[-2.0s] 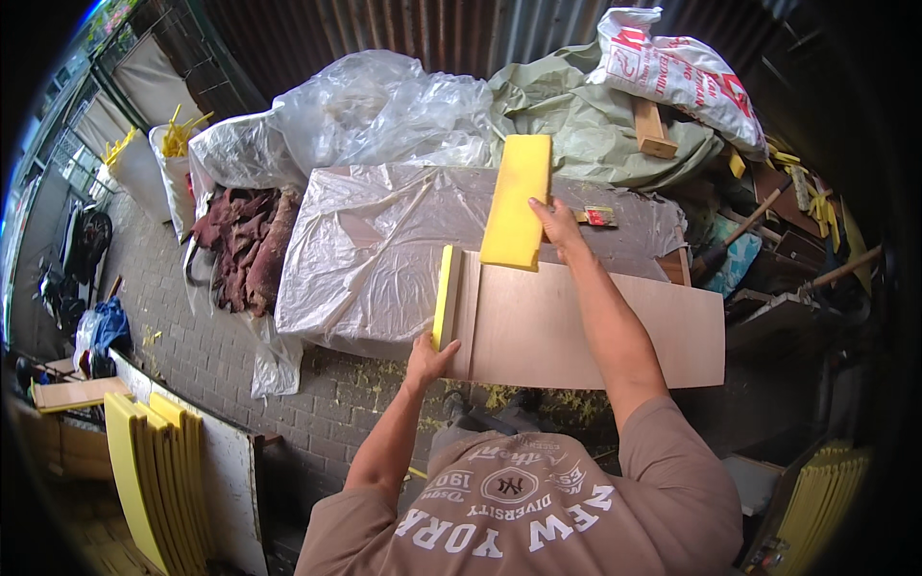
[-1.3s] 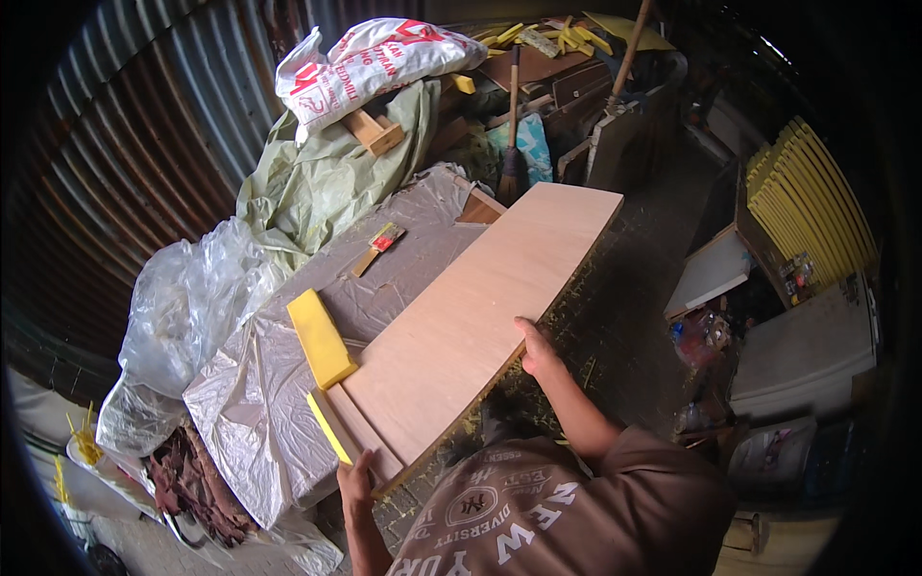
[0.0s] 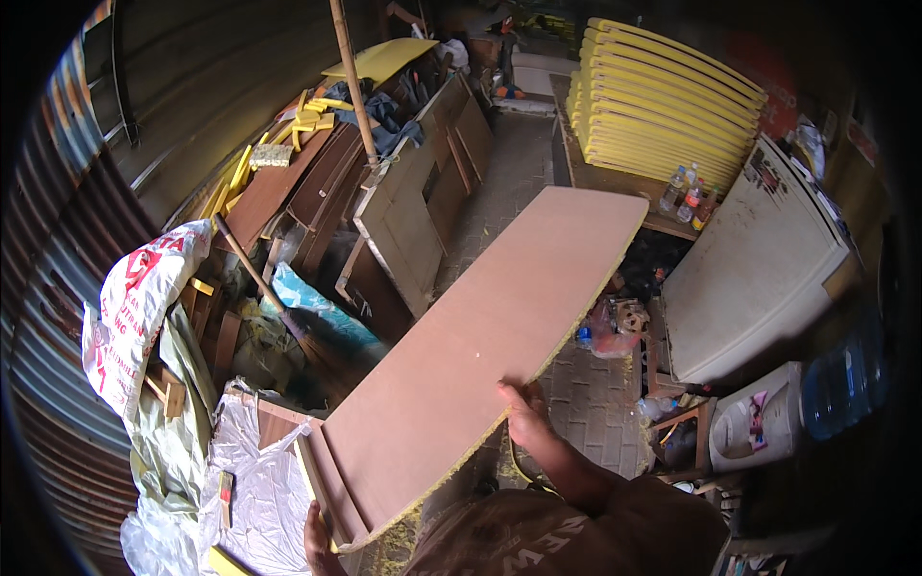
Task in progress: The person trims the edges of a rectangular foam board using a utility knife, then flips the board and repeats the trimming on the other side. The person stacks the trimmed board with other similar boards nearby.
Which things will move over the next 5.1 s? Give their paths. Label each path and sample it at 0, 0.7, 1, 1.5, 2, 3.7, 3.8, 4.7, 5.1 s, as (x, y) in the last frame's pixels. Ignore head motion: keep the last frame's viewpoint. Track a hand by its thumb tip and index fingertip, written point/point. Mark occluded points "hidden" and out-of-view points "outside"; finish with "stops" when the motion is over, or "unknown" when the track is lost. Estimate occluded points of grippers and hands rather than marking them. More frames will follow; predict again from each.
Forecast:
plywood board with yellow foam padding: (468, 360) (412, 96) (419, 147) (459, 102) (452, 44) (625, 80) (627, 81) (638, 97) (636, 98)
left hand: (318, 504)/(325, 496) (351, 163)/(306, 139) (377, 162)/(383, 129) (393, 162)/(382, 159) (424, 83)/(423, 88) (634, 78)/(637, 82) (635, 79)/(638, 84) (646, 101)/(647, 107) (646, 101)/(646, 109)
right hand: (499, 385)/(506, 376) (470, 162)/(476, 165) (444, 172)/(450, 169) (418, 124)/(419, 123) (490, 122)/(497, 119) (591, 89)/(592, 97) (592, 90)/(594, 97) (602, 97)/(601, 102) (599, 95)/(599, 100)

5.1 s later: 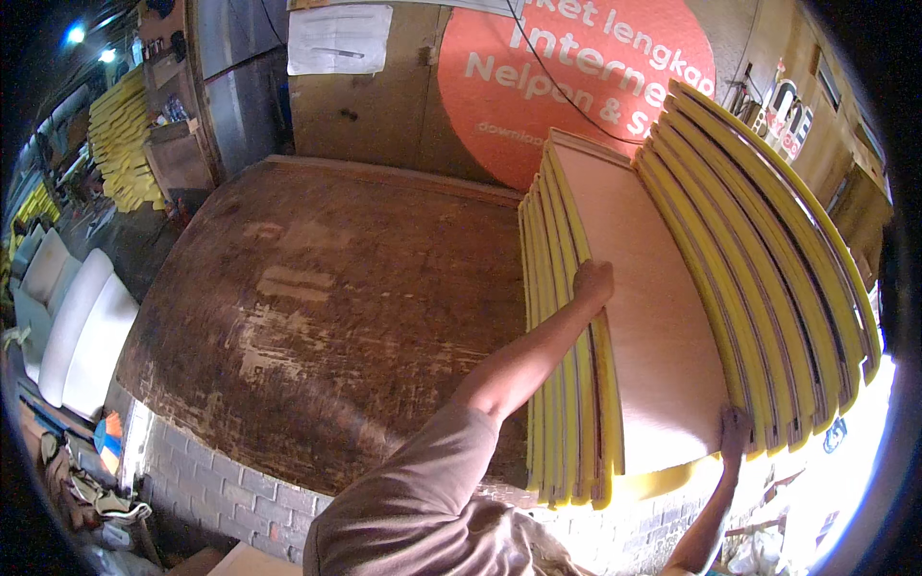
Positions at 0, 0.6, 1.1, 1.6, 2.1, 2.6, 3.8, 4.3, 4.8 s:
plywood board with yellow foam padding: (648, 300) (648, 323) (649, 349) (665, 357) (665, 357) hidden hidden hidden hidden
left hand: (611, 265)/(604, 275) (612, 304)/(582, 283) (599, 313)/(580, 292) (565, 334)/(560, 305) (583, 547)/(593, 527) (591, 535)/(562, 528) (708, 441)/(700, 442) (736, 412)/(730, 412) (765, 397)/(760, 395)
right hand: (727, 411)/(731, 415) (718, 416)/(726, 421) (719, 417)/(723, 411) (701, 462)/(715, 455) outside (640, 560)/(632, 562) (747, 509)/(743, 512) (751, 483)/(747, 488) (760, 473)/(756, 478)

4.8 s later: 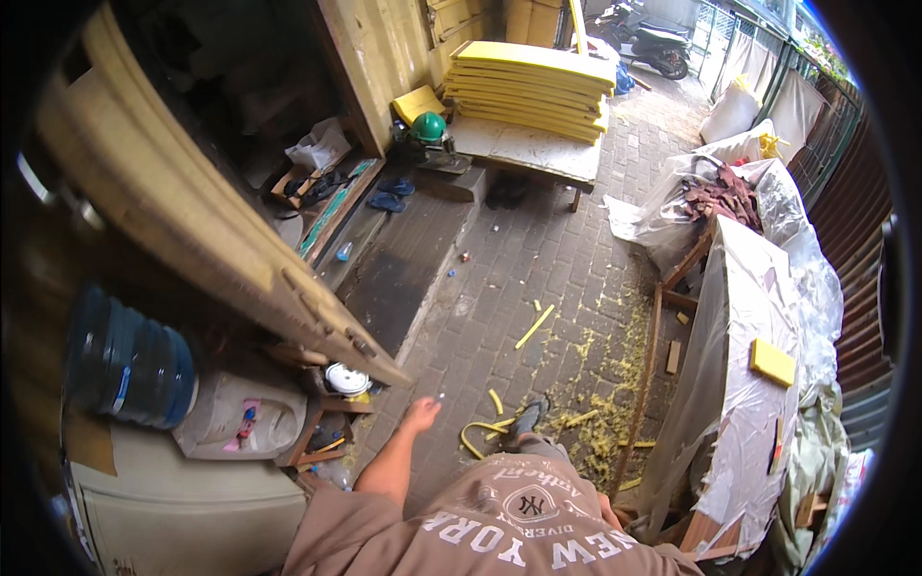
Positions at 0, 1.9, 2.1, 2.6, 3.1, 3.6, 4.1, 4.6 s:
plywood board with yellow foam padding: (533, 59) (533, 59) (533, 59) (533, 59) (534, 60) (555, 67) (589, 55) (674, 97)
left hand: (442, 404)/(435, 400) outside unknown
right hand: (580, 497)/(584, 495) (638, 187)/(639, 193) (625, 208)/(625, 216) (619, 132)/(620, 137) (609, 95)/(608, 106) (607, 65)/(621, 74) (645, 106)/(642, 114) (675, 207)/(678, 195)

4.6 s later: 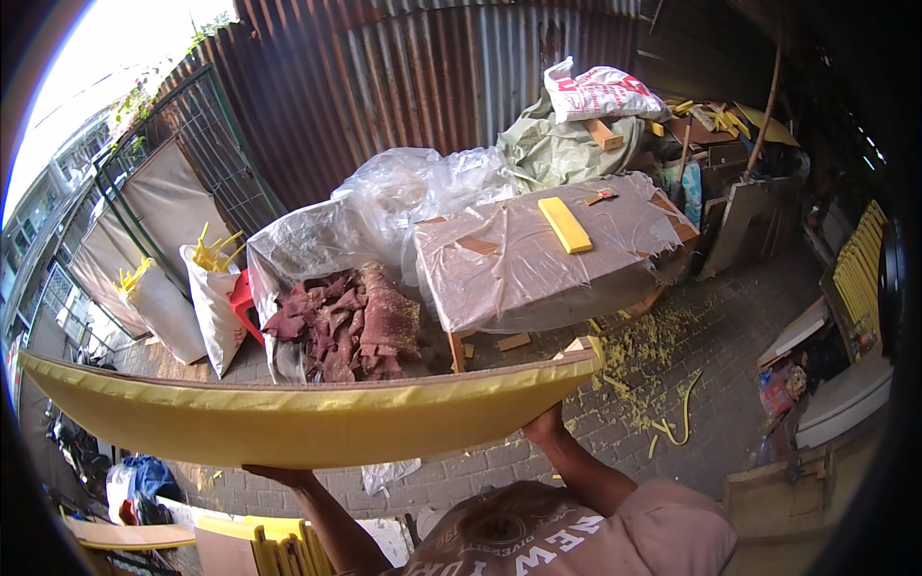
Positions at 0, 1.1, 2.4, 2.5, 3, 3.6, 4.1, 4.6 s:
plywood board with yellow foam padding: (317, 418) (496, 327) (492, 349) (494, 345) (569, 288) (603, 286) (598, 289) (603, 295)
small yellow foam block: (565, 225) (565, 225) (550, 205) (560, 199) (549, 203) stops
left hand: (283, 430)/(241, 432) (426, 281)/(420, 287) (455, 280)/(453, 287) (460, 285)/(459, 292) (531, 298)/(528, 302) (570, 312)/(572, 309) (580, 308)/(580, 320) (606, 357)/(599, 362)
right hand: (550, 378)/(524, 380) (631, 287)/(623, 288) (575, 208)/(565, 185) (573, 203)/(573, 201) (665, 209)/(661, 201) (689, 227)/(689, 218) (642, 212)/(640, 207) (578, 218)/(582, 220)

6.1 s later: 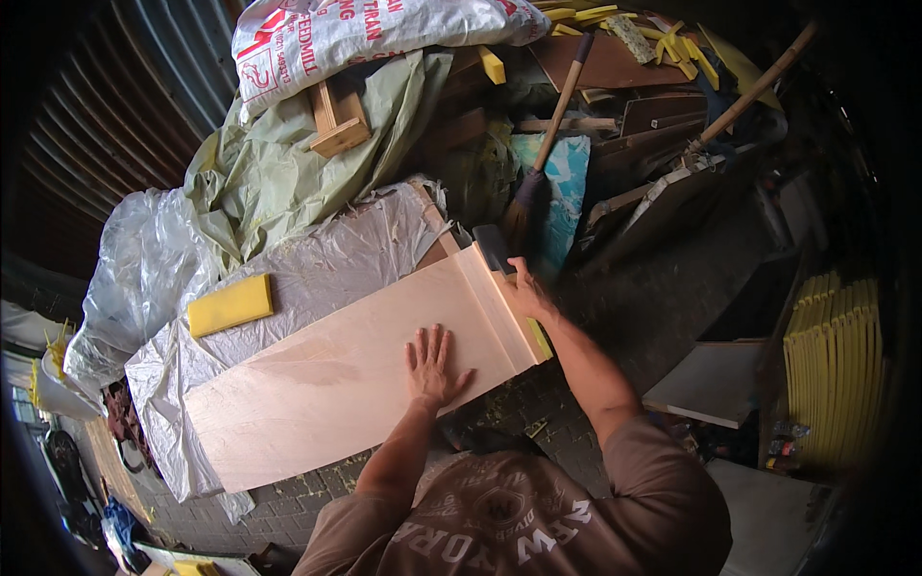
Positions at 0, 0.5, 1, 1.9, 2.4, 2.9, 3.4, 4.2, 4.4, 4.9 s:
wooden-handled trimming tool with red label: (498, 256) (501, 248) (507, 246) (569, 366) (566, 372) (574, 393) (547, 384) (507, 390) (483, 410) (506, 400)
right hand: (511, 294)/(518, 269) (518, 287)/(520, 262) (524, 282)/(526, 260) (581, 388)/(582, 364) (574, 393)/(575, 368) (571, 422)/(577, 398) (523, 394)/(535, 382) (482, 392)/(489, 383) (452, 417)/(461, 404) (461, 412)/(472, 398)

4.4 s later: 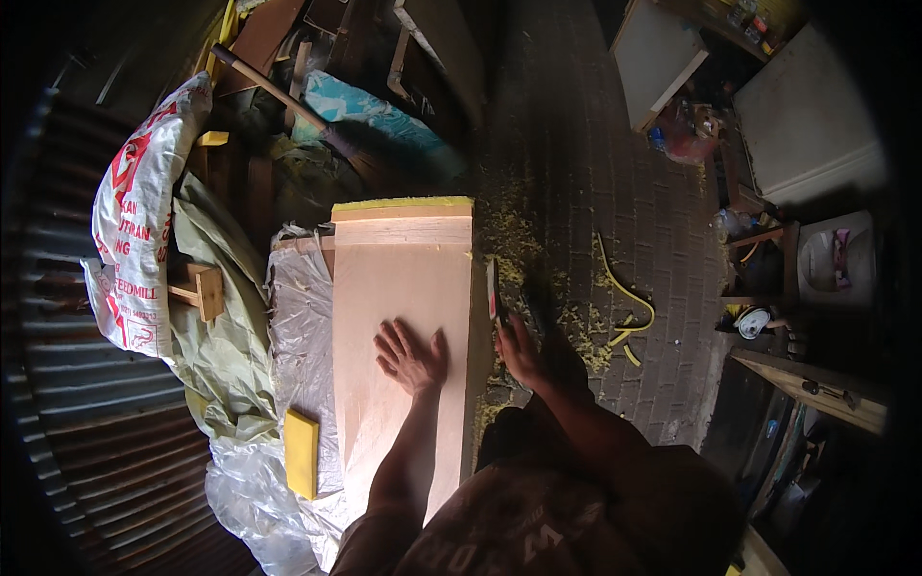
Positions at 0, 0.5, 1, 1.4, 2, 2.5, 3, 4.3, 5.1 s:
wooden-handled trimming tool with red label: (493, 295) (495, 266) (480, 308) (477, 354) (461, 418) (465, 487) (462, 427) (461, 506) (477, 515)
right hand: (497, 326)/(495, 308) (497, 314)/(495, 294) (482, 351)/(482, 326) (482, 394)/(481, 368) (466, 447)/(467, 422) (471, 500)/(468, 479) (472, 445)/(467, 425) (465, 537)/(468, 516) (490, 524)/(484, 505)

